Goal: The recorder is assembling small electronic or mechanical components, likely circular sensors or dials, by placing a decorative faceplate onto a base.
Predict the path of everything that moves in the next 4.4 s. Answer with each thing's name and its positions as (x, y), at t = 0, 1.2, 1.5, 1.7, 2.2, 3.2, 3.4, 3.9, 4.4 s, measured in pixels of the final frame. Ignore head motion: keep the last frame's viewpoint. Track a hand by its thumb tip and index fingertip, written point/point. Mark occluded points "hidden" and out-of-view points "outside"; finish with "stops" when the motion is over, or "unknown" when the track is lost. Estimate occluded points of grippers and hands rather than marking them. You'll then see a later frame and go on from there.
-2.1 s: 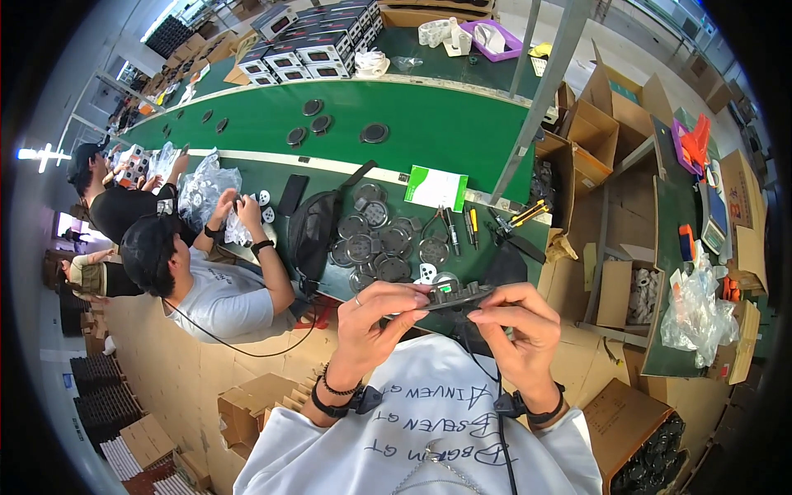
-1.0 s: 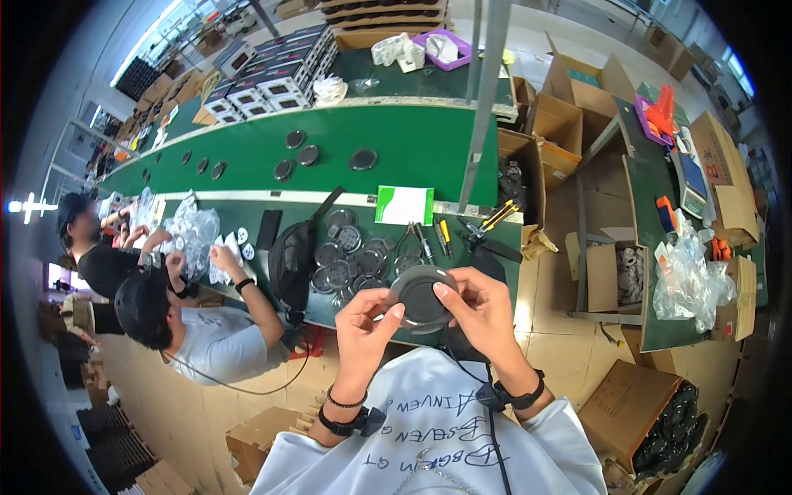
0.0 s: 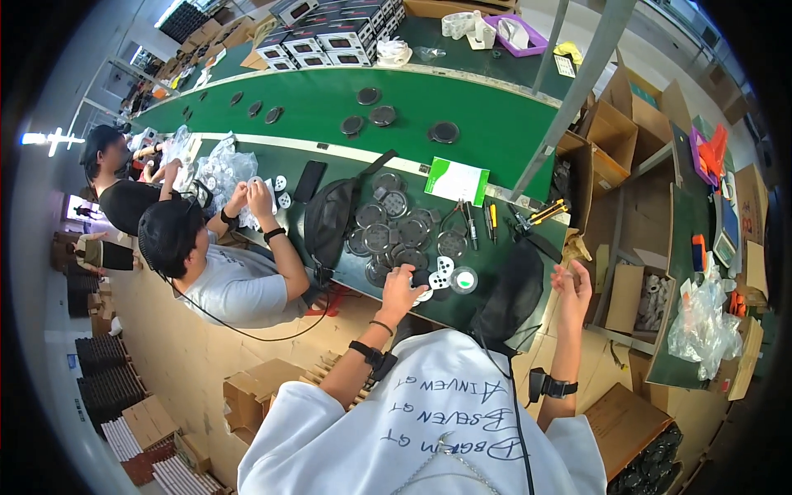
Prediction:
white backing paper with holes: (421, 293) (451, 301) (451, 304) (453, 303) (459, 308) (455, 290) (461, 290) (460, 322) (404, 270)
left hand: (423, 287)/(413, 270) (460, 317)/(445, 274) (458, 312)/(441, 278) (460, 310)/(443, 278) (465, 316)/(449, 287) (453, 297)/(441, 275) (465, 300)/(453, 276) (453, 337)/(455, 322) (396, 269)/(400, 268)
right hand: (567, 270)/(570, 261) (479, 318)/(474, 293) (478, 323)/(474, 294) (479, 323)/(476, 294) (481, 320)/(483, 296) (477, 304)/(478, 284) (479, 304)/(481, 285) (463, 330)/(483, 314) (495, 329)/(491, 314)

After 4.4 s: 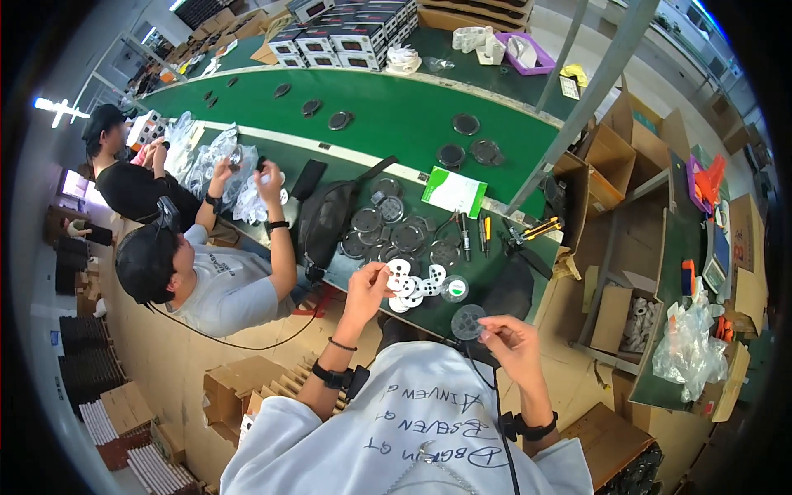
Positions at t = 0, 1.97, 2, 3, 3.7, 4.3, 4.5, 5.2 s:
black round adhesive pad: (469, 322) (480, 336) (481, 331) (480, 332) (468, 332) (470, 333) (467, 328) (469, 311)
smoky round plastic base: hidden (435, 279) (435, 279) (431, 269) (463, 307) (468, 310) (468, 311) (469, 302)
left hand: (390, 272)/(393, 272) (420, 299)/(418, 259) (420, 296)/(420, 258) (415, 284)/(413, 251) (428, 323)/(419, 308) (433, 328)/(422, 315) (437, 326)/(424, 312) (437, 325)/(425, 304)
right hand: (484, 338)/(481, 322) (492, 338)/(502, 328) (494, 338)/(504, 330) (495, 331)/(508, 328) (486, 333)/(488, 334) (486, 334)/(489, 333) (486, 329)/(492, 323) (490, 319)/(500, 308)

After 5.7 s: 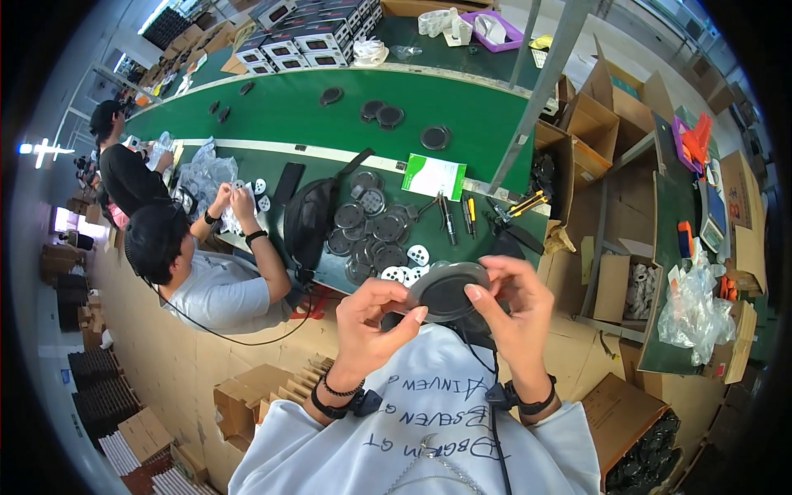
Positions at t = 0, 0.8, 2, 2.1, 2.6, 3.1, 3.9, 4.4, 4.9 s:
white backing paper with holes: hidden hidden (413, 304) (415, 305) (424, 308) (445, 311) (421, 229) stops
black round adhesive pad: hidden hidden hidden hidden hidden hidden (524, 283) (487, 280) (438, 295)
smoky round plastic base: hidden hidden hidden hidden hidden hidden (389, 226) (387, 226) (433, 274)
left hand: (419, 312)/(404, 294) (358, 287)/(361, 278) (404, 308)/(411, 273) (414, 313)/(416, 276) (428, 318)/(430, 279) (442, 325)/(442, 306) (394, 236)/(371, 223) (381, 239)/(375, 218) (406, 300)/(397, 271)
right hand: (473, 284)/(486, 265) (553, 255)/(557, 248) (440, 311)/(435, 284) (443, 316)/(436, 290) (452, 321)/(447, 294) (450, 322)/(467, 298) (538, 283)/(544, 278) (490, 292)/(506, 259) (464, 297)/(465, 286)

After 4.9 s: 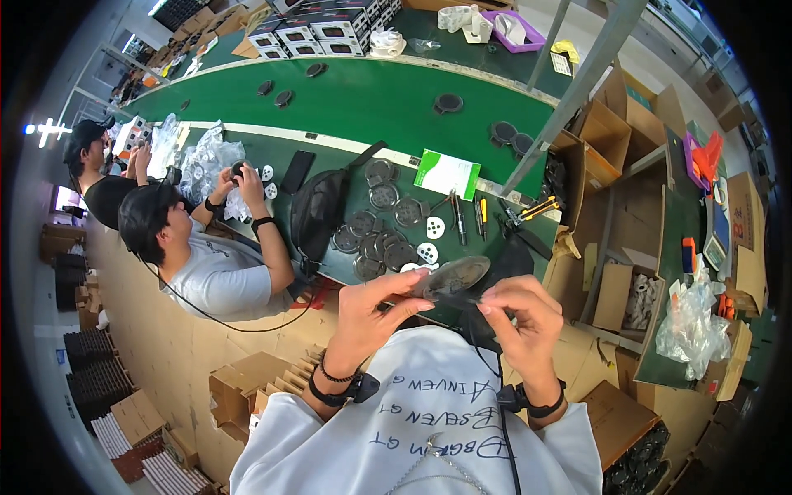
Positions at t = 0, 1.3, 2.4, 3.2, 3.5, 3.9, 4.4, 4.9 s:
smoky round plastic base: (453, 277) (470, 295) hidden hidden hidden hidden hidden hidden
white backing paper with holes: hidden hidden hidden (440, 304) (445, 306) (443, 306) (440, 304) (451, 286)
left hand: (423, 302)/(417, 272) (439, 318)/(428, 302) (411, 283)/(402, 264) (436, 315)/(439, 274) (451, 315)/(450, 276) (453, 314)/(448, 277) (446, 311)/(443, 274) (456, 297)/(452, 264)
right hand: (484, 303)/(487, 293) (499, 295)/(516, 280) (549, 251)/(551, 241) (459, 310)/(451, 288) (469, 320)/(463, 295) (467, 325)/(462, 295) (464, 321)/(459, 293) (470, 298)/(471, 279)

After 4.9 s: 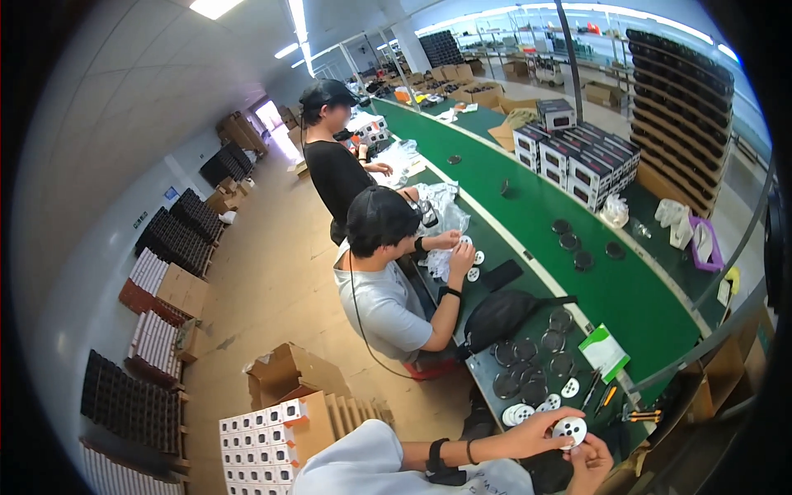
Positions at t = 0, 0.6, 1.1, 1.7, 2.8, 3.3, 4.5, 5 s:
white backing paper with holes: (569, 432) (572, 450) (552, 385) (592, 400) stops
black round adhesive pad: hidden hidden (561, 441) (622, 467) (596, 436) (576, 447) (581, 444) (582, 438)
smoky round plastic base: hidden hidden hidden hidden (558, 398) (578, 426) (588, 436) (587, 433)
left hand: (572, 439)/(584, 417) (564, 452)/(572, 445) (542, 380)/(543, 383) (553, 382)/(561, 360) (543, 409)/(556, 379) (554, 423)/(572, 398) (561, 429)/(568, 420) (561, 435)/(570, 417)
right hand: (576, 447)/(584, 435) (569, 455)/(588, 449) (563, 461)/(567, 451) (622, 474)/(628, 473) (595, 444)/(610, 428) (582, 460)/(587, 457) (586, 460)/(590, 450) (591, 452)/(602, 439)

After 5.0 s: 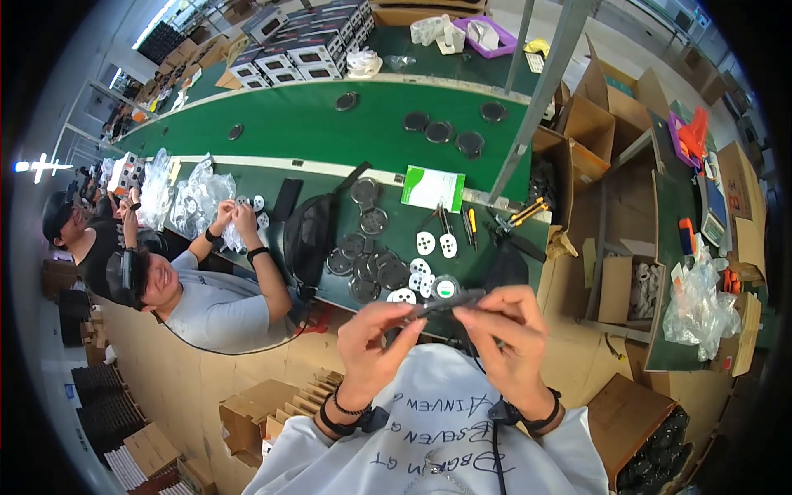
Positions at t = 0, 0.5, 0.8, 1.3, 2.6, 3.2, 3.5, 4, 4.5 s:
black round adhesive pad: (442, 313) (446, 303) (448, 299) (565, 165) hidden hidden hidden hidden hidden
smoky round plastic base: (443, 304) (446, 295) (449, 297) (565, 165) hidden hidden hidden hidden hidden
white backing paper with holes: hidden hidden hidden (402, 297) (430, 322) (446, 309) (453, 325) (420, 259) (442, 244)
black round adhesive pad: hidden hidden hidden hidden hidden hidden hidden (480, 302) (519, 297)
left hand: (418, 324)/(405, 304) (419, 314)/(398, 289) (424, 305)/(410, 277) (377, 281)/(373, 273) (440, 332)/(444, 290) (445, 324)/(436, 280) (454, 340)/(458, 319) (405, 251)/(412, 259) (392, 274)/(382, 258)
right hand: (470, 319)/(464, 303) (476, 297)/(489, 273) (465, 293)/(472, 279) (581, 229)/(579, 227) (457, 337)/(450, 313) (462, 326)/(476, 294) (455, 337)/(472, 308) (490, 324)/(490, 307) (526, 299)/(534, 283)

